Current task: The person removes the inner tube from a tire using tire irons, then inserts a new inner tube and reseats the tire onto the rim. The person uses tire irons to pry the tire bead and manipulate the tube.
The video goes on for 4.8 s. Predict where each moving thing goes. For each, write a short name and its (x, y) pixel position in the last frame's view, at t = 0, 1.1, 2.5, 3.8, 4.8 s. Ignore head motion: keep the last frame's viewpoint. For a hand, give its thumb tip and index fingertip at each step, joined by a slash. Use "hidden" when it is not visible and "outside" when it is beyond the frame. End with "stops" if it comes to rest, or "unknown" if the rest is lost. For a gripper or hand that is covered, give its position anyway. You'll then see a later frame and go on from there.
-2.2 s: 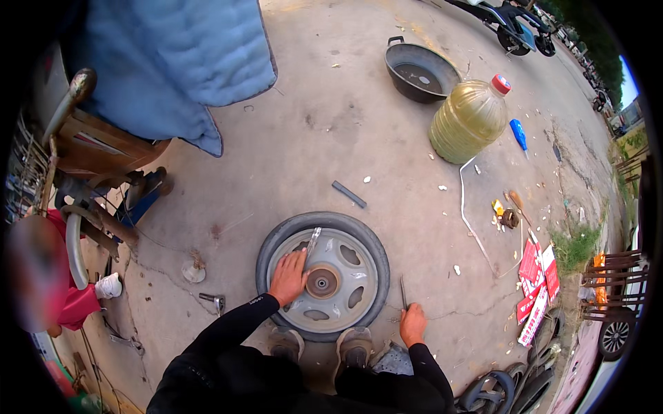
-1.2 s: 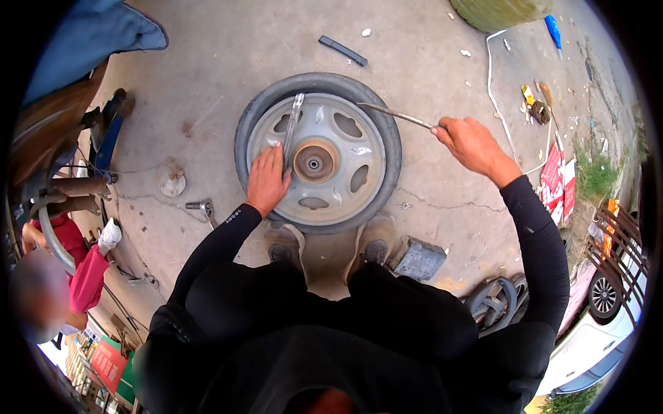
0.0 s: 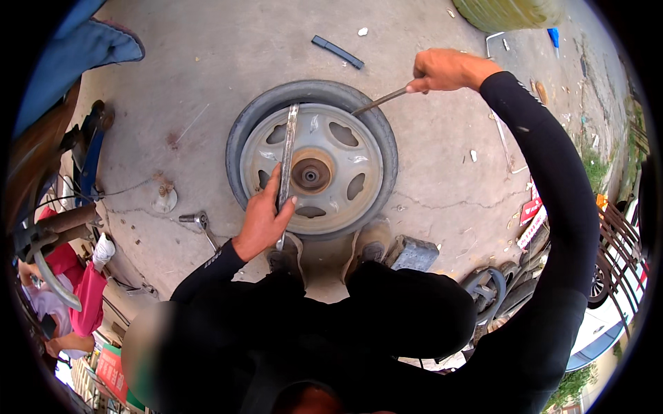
grey wheel with black tire: (311, 168) (310, 166) (316, 163) (317, 158) (320, 153)
flat shiny tire iron: (286, 174) (288, 144) (297, 137) hidden (302, 137)
dark slim tire iron: (390, 97) (369, 155) (414, 177) (426, 172) (426, 150)
left hand: (293, 199)/(276, 162) (288, 181)/(281, 154) (295, 185)/(289, 157) (300, 184)/(295, 158) (310, 186)/(295, 156)
right hand: (410, 89)/(427, 87) (373, 190)/(386, 196) (401, 177)/(401, 204) (442, 191)/(455, 198) (439, 168)/(457, 172)

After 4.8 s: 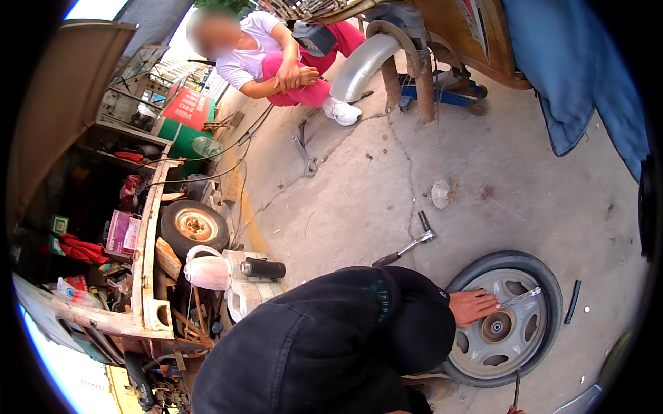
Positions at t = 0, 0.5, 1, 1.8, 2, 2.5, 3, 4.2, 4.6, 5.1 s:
flat shiny tire iron: (511, 303) (508, 295) (507, 298) (504, 292) (502, 292) (501, 295) hidden (484, 306) (487, 305) (487, 320)
dark slim tire iron: (517, 393) (477, 352) (467, 398) (503, 410) (513, 405) (492, 392) (468, 395) (496, 406) (509, 408) (505, 345)
left hand: (470, 323)/(496, 305) (474, 314)/(498, 297) (469, 313)/(494, 296) (465, 307)/(490, 292) (463, 307)/(487, 292) (468, 322)/(490, 299) (463, 332)/(495, 320) (429, 321)/(475, 322) (431, 326)/(476, 321) (462, 317)/(488, 317)
right hand: (507, 408)/outside (494, 347)/(480, 348) outside outside outside (508, 384)/(500, 381) (441, 400)/(443, 408) outside outside (464, 364)/(461, 368)

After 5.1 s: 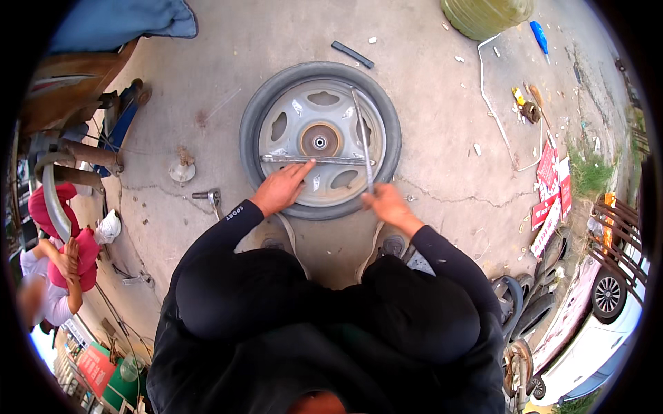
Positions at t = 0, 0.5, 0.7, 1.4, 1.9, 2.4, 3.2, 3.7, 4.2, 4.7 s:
grey wheel with black tire: (320, 141) (320, 139) (317, 140) (317, 141) (321, 139) (316, 139) (313, 137) (319, 141) (316, 139) (333, 120)
flat shiny tire iron: (316, 160) (338, 155) stops
dark slim tire iron: (365, 143) (424, 168) (425, 148) (421, 142) (372, 164) (415, 201) (391, 99) (347, 200) (434, 178) (457, 192)
left hand: (307, 185)/(317, 157) (274, 146)/(244, 119) (267, 136)/(240, 111) (265, 135)/(239, 112) (267, 137)/(241, 113) (265, 136)/(238, 114) (251, 122)/(240, 111) (252, 129)/(242, 120) (274, 180)/(267, 176) (286, 157)/(283, 157)
right hand: (365, 194)/(371, 197) (452, 206)/(446, 211) (464, 177)/(455, 186) (435, 150)/(427, 158) (353, 212)/(359, 214) (438, 237)/(433, 241) (373, 99)/(376, 108) (309, 263)/(315, 259) (463, 183)/(458, 157) (481, 219)/(476, 215)

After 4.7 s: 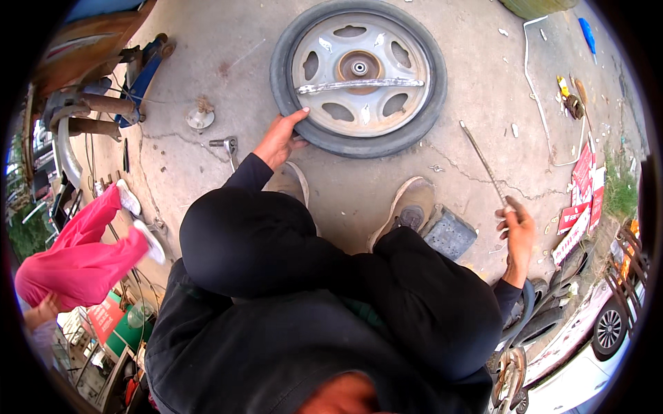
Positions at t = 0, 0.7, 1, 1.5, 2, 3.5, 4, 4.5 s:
grey wheel with black tire: (358, 75) (360, 72) (361, 71) (360, 72) (361, 72) (365, 70) (347, 52) (429, 55)
dark slim tire iron: (486, 168) (426, 175) (421, 171) (395, 91) (462, 113) (546, 152) stops
left hand: (305, 109)/(304, 109) (344, 149)/(367, 135) (343, 151)/(369, 139) (346, 149)/(363, 128) (309, 135)/(322, 117) (311, 74)/(327, 77) (317, 40)/(309, 41) outside/(383, 6)
right hand: (508, 202)/(504, 198) (449, 227)/(452, 208) (442, 225)/(441, 205) (365, 37)/(373, 35) (513, 111)/(517, 117) (474, 140)/(486, 139) (473, 107)/(477, 91) (446, 21)/(432, 43)

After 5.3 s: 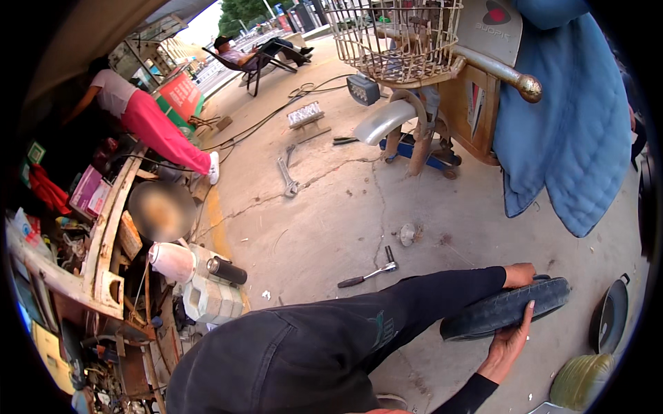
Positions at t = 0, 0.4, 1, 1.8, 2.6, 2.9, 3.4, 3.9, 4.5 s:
grey wheel with black tire: (504, 308) (506, 313) (502, 311) (507, 293) (504, 294) (497, 305) (499, 315) (497, 318) (493, 318)
black rubber inner tube: hidden hidden hidden (503, 288) (441, 354) (445, 348) (434, 353) (404, 369) (445, 371)
left hand: (537, 287)/(531, 283) (535, 290)/(530, 281) (531, 290)/(526, 281) (530, 263)/(528, 265) (524, 261)/(523, 264) (511, 272)/(508, 275) (512, 297)/(515, 289) (513, 293)/(517, 288) (514, 300)/(516, 298)
right hand: (535, 305)/(526, 298) (533, 323)/(524, 307) (533, 322)/(527, 306) (522, 293)/(520, 283) (440, 366)/(426, 359) (503, 342)/(497, 348) (503, 329)/(497, 338) (426, 379)/(415, 392) (474, 378)/(487, 376)

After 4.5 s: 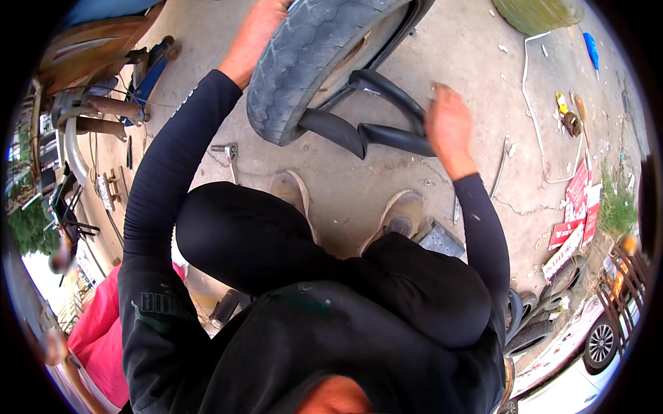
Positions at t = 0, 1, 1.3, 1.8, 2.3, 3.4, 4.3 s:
grey wheel with black tire: (326, 52) (321, 57) (322, 58) (324, 61) (329, 50) (317, 30) (337, 104)
black rubber inner tube: (394, 135) (394, 153) (394, 155) (393, 140) (398, 136) (397, 143) (376, 153)
left hand: (310, 14)/(315, 9) (288, 14)/(292, 19) (294, 11)/(298, 18) (297, 18)/(300, 23) (307, 1)/outside (255, 60)/(267, 54) (326, 178)/(318, 156)
right hand: (428, 104)/(436, 88) (396, 119)/(390, 127) (393, 122)/(389, 132) (395, 108)/(411, 101) (339, 158)/(357, 156) (330, 127)/(339, 99) (342, 174)/(344, 154)

